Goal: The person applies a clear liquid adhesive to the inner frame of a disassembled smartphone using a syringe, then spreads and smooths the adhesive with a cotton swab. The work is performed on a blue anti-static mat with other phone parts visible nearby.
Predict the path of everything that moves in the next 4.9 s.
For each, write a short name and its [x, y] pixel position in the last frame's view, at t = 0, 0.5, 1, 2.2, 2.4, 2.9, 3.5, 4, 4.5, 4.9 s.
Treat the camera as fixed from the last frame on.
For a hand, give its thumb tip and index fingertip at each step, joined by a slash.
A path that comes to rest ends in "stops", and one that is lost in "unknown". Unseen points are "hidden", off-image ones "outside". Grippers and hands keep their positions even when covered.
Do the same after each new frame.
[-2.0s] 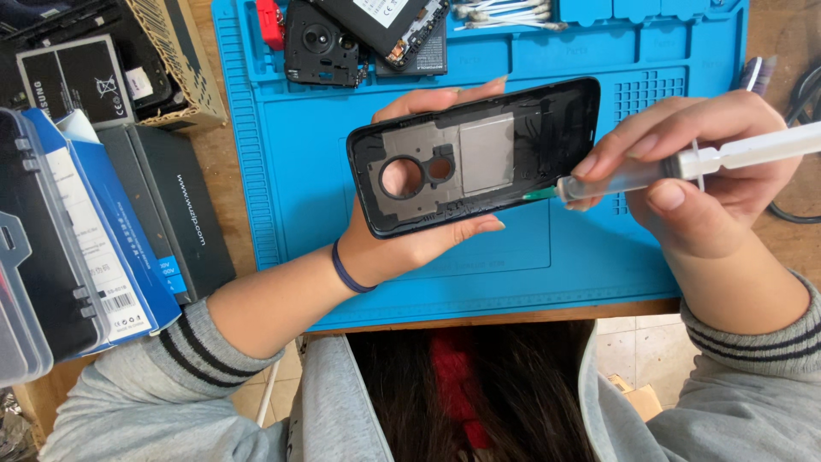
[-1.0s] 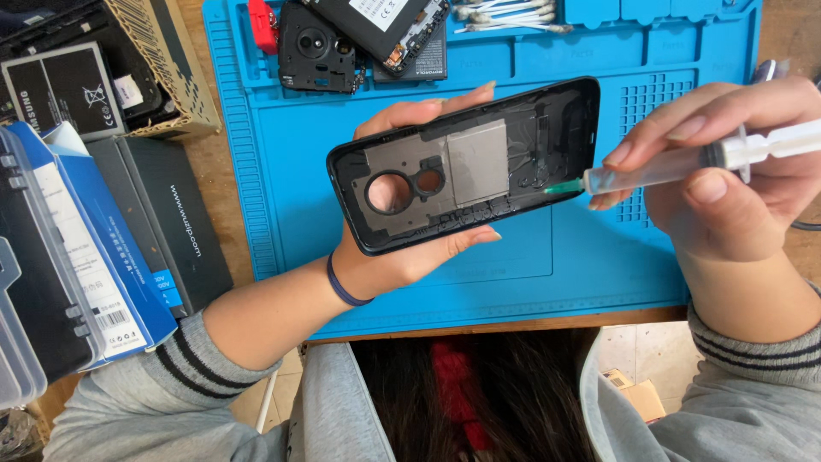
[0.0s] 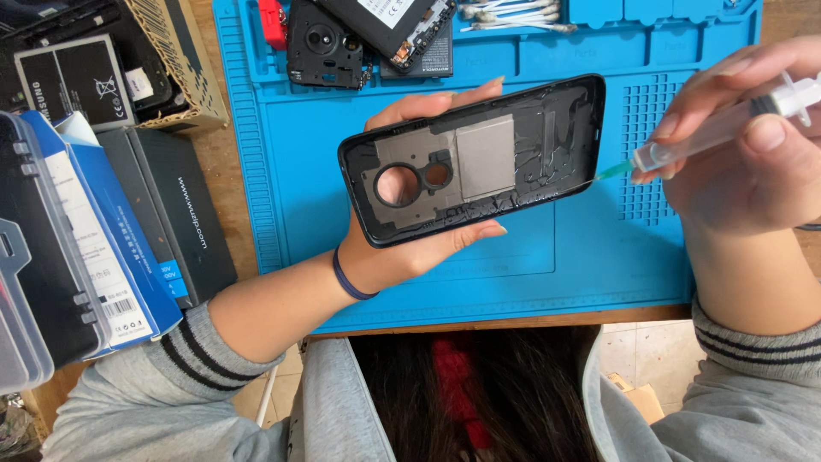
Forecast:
black phone back cover: [472, 160] [475, 159] [479, 160] [489, 171] [494, 173] [494, 174] [498, 178] stops
syringe with green needle hub: [741, 118] [695, 193] [637, 203] [626, 203] [624, 198] [618, 196] [617, 199] [608, 200] [598, 205] [601, 199]
left hand: [494, 239]/[448, 115] [493, 232]/[457, 112] [420, 200]/[459, 118] [504, 232]/[473, 138] [506, 239]/[477, 140] [506, 237]/[480, 138] [516, 245]/[489, 146] stops
right hand: [754, 124]/[728, 91] [678, 220]/[670, 180] [606, 230]/[596, 194] [600, 236]/[584, 197] [595, 231]/[581, 193] [592, 228]/[575, 189] [586, 232]/[569, 194] [581, 234]/[563, 193] [566, 239]/[545, 201] [572, 230]/[556, 189]

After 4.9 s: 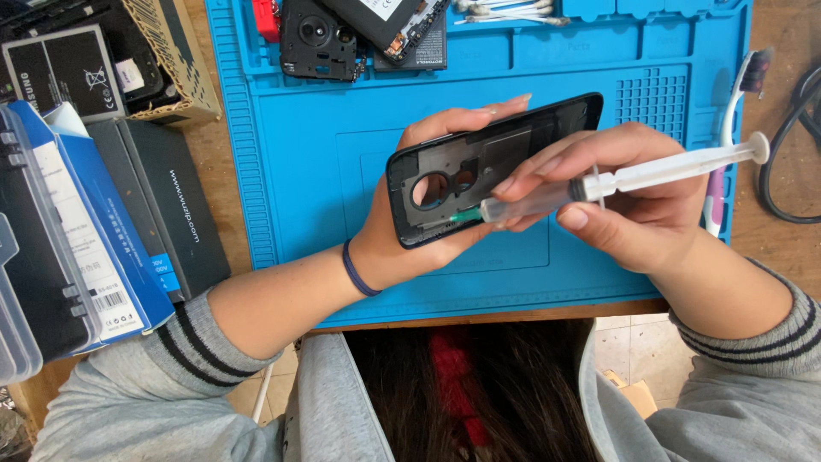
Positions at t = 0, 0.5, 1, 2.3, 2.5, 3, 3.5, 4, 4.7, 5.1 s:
black phone back cover: [493, 168] [495, 169] [496, 170] [522, 256] [522, 256] [523, 253] [524, 250] [525, 249] [524, 249] [523, 208]
syringe with green needle hub: [595, 187] [593, 200] [591, 204] [607, 203] [606, 197] [613, 185] [620, 184] [643, 157] [662, 139] [719, 132]
left hand: [506, 232]/[484, 132] [506, 232]/[487, 134] [509, 230]/[490, 136] [515, 314]/[522, 260] [514, 313]/[525, 253] [514, 313]/[527, 249] [514, 311]/[527, 248] [516, 316]/[551, 220] [513, 319]/[552, 218] [520, 272]/[536, 213]
right hand: [566, 218]/[550, 178] [561, 235]/[541, 198] [558, 236]/[541, 200] [540, 241]/[560, 164] [537, 231]/[561, 158] [544, 223]/[565, 154] [548, 215]/[562, 147] [566, 188]/[597, 121] [586, 168]/[618, 107] [648, 153]/[690, 97]

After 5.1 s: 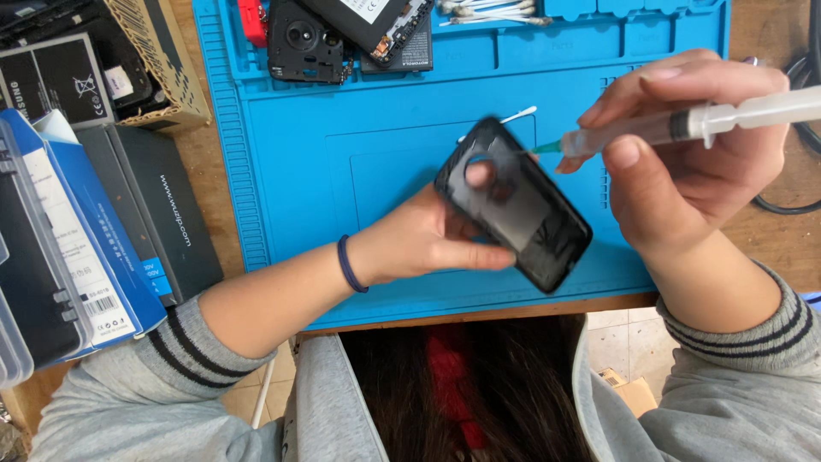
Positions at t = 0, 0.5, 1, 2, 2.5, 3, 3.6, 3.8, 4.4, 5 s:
black phone back cover: [513, 205] [509, 162] [502, 160] stops
syringe with green needle hub: [693, 123] [723, 74] [718, 90] [499, 251] [499, 250] [493, 239] stops
left hand: [510, 267]/[524, 209] [495, 225]/[461, 126] [498, 227]/[486, 149] [495, 289]/[526, 182] [500, 278]/[516, 180] [495, 271]/[507, 173] [497, 263]/[507, 178] stops
right hand: [626, 145]/[665, 90] [697, 84]/[732, 47] [677, 104]/[725, 37] [507, 253]/[494, 237] [518, 266]/[507, 249] [524, 299]/[521, 296] [498, 304]/[530, 312] [496, 308]/[531, 315] [496, 314]/[533, 320] [499, 318]/[539, 327]

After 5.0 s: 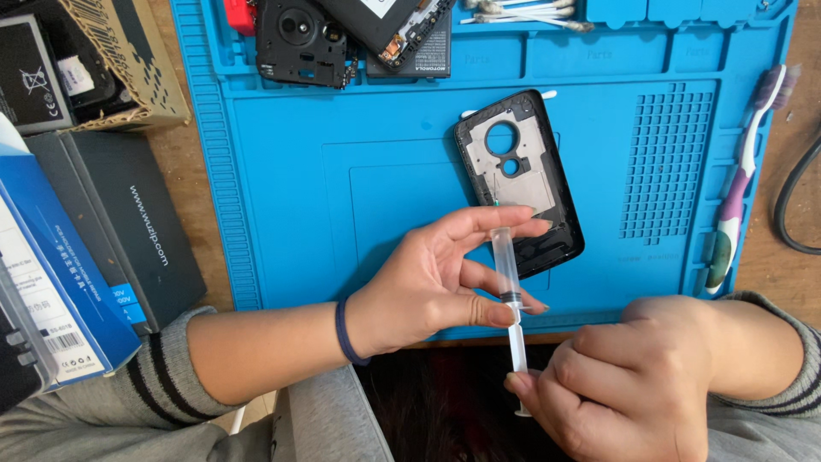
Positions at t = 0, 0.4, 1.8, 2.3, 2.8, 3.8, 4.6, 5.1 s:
syringe with green needle hub: [511, 298] [513, 306] [514, 285] [531, 257] [539, 238] [530, 227] [557, 243] [551, 240]
left hand: [514, 327]/[531, 222] [520, 337]/[543, 233] [511, 312]/[535, 245] [524, 290]/[559, 231] [525, 297]/[558, 224] [513, 291]/[550, 272] [506, 294]/[543, 302] [501, 284]/[539, 303]
right hand: [513, 389]/[556, 400] [511, 408]/[546, 408] [517, 387]/[519, 375] [526, 361]/[524, 339] [534, 334]/[541, 322] [534, 362]/[510, 339] [586, 256]/[560, 215] [586, 250]/[557, 210]

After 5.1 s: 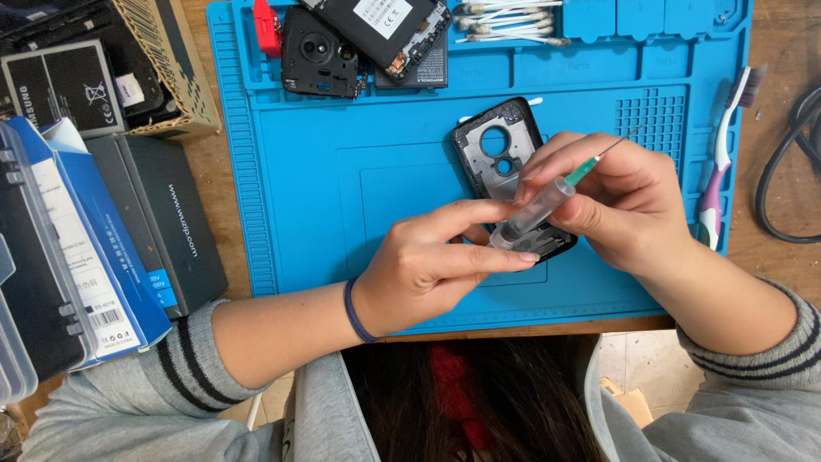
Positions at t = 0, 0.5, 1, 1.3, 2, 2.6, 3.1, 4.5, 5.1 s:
black phone back cover: [512, 178] [512, 178] [512, 178] [512, 178] [512, 178] [512, 178] [512, 178] [511, 180] [488, 217]
syringe with green needle hub: [536, 212] [606, 202] [568, 226] [568, 221] [580, 227] [664, 82] [706, 71] [668, 86] [668, 86]
left hand: [495, 259]/[529, 268] [492, 248]/[510, 245] [392, 182]/[511, 152] [355, 163]/[492, 143] [331, 151]/[466, 111] [458, 194]/[474, 185] [437, 177]/[461, 196] [445, 220]/[437, 158] [426, 192]/[513, 158]
right hand: [565, 215]/[539, 186] [632, 182]/[626, 154] [526, 226]/[545, 193] [522, 221]/[543, 195] [536, 205]/[540, 201] [614, 86]/[657, 59] [723, 5]/[717, 8] [552, 162]/[566, 147] [531, 190]/[554, 174]

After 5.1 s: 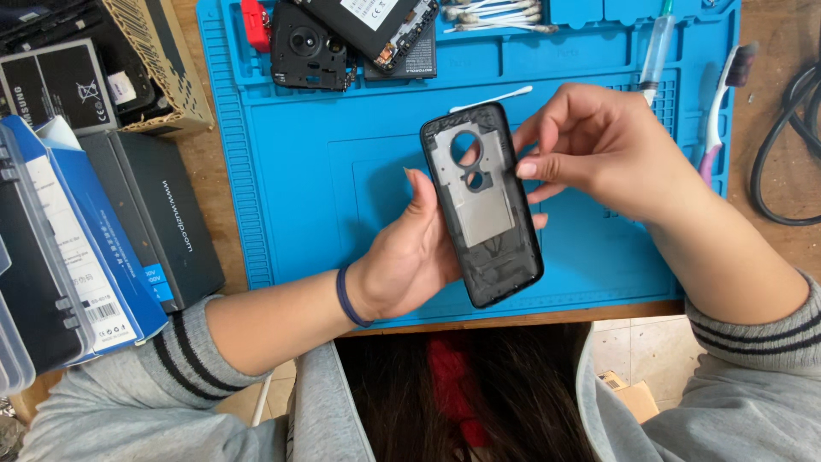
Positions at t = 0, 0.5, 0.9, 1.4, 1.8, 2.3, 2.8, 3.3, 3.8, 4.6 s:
black phone back cover: [482, 205] [462, 210] [451, 213] [434, 213] [436, 203] [447, 210] [466, 200] [483, 231] [492, 244] [498, 249]
white cotton swab: [491, 100] [491, 100] [499, 103] [521, 98] [644, 112] [585, 172] [550, 137] [532, 138] [519, 147] [515, 148]
left hand: [416, 177]/[505, 144] [399, 170]/[519, 162] [425, 184]/[509, 170] [362, 148]/[501, 171] [356, 150]/[483, 141] [381, 143]/[505, 148] [417, 150]/[498, 151] [423, 155]/[507, 160] [432, 161]/[523, 180] [441, 162]/[530, 181]
right hand: [524, 176]/[546, 158] [692, 111]/[765, 91] [527, 120]/[531, 100] [539, 151]/[515, 122] [611, 145]/[596, 122] [582, 188]/[553, 167] [577, 147]/[552, 153] [547, 159]/[534, 150] [544, 161]/[526, 161] [555, 156]/[520, 157]

